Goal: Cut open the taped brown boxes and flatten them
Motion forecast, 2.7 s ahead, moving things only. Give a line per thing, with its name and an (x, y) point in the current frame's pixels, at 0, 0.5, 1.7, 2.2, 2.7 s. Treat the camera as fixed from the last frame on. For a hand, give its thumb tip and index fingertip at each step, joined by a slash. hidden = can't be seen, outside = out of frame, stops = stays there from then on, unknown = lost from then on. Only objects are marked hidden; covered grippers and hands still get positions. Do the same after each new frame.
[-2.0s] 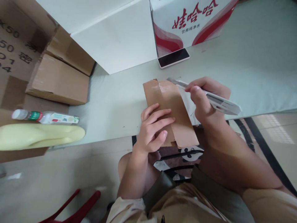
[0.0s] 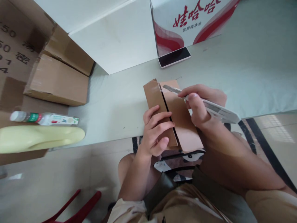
small brown cardboard box: (174, 116) (174, 116) (152, 117) (153, 122) (154, 122)
white utility knife: (204, 105) (198, 108) (193, 92) (182, 98) (182, 98)
left hand: (167, 138)/(176, 127) (169, 139)/(177, 127) (130, 119)/(121, 106) (136, 114)/(133, 105) (134, 111)/(142, 121)
right hand: (188, 91)/(176, 99) (176, 98)/(171, 107) (179, 92)/(177, 85) (173, 99)/(171, 92) (173, 98)/(171, 91)

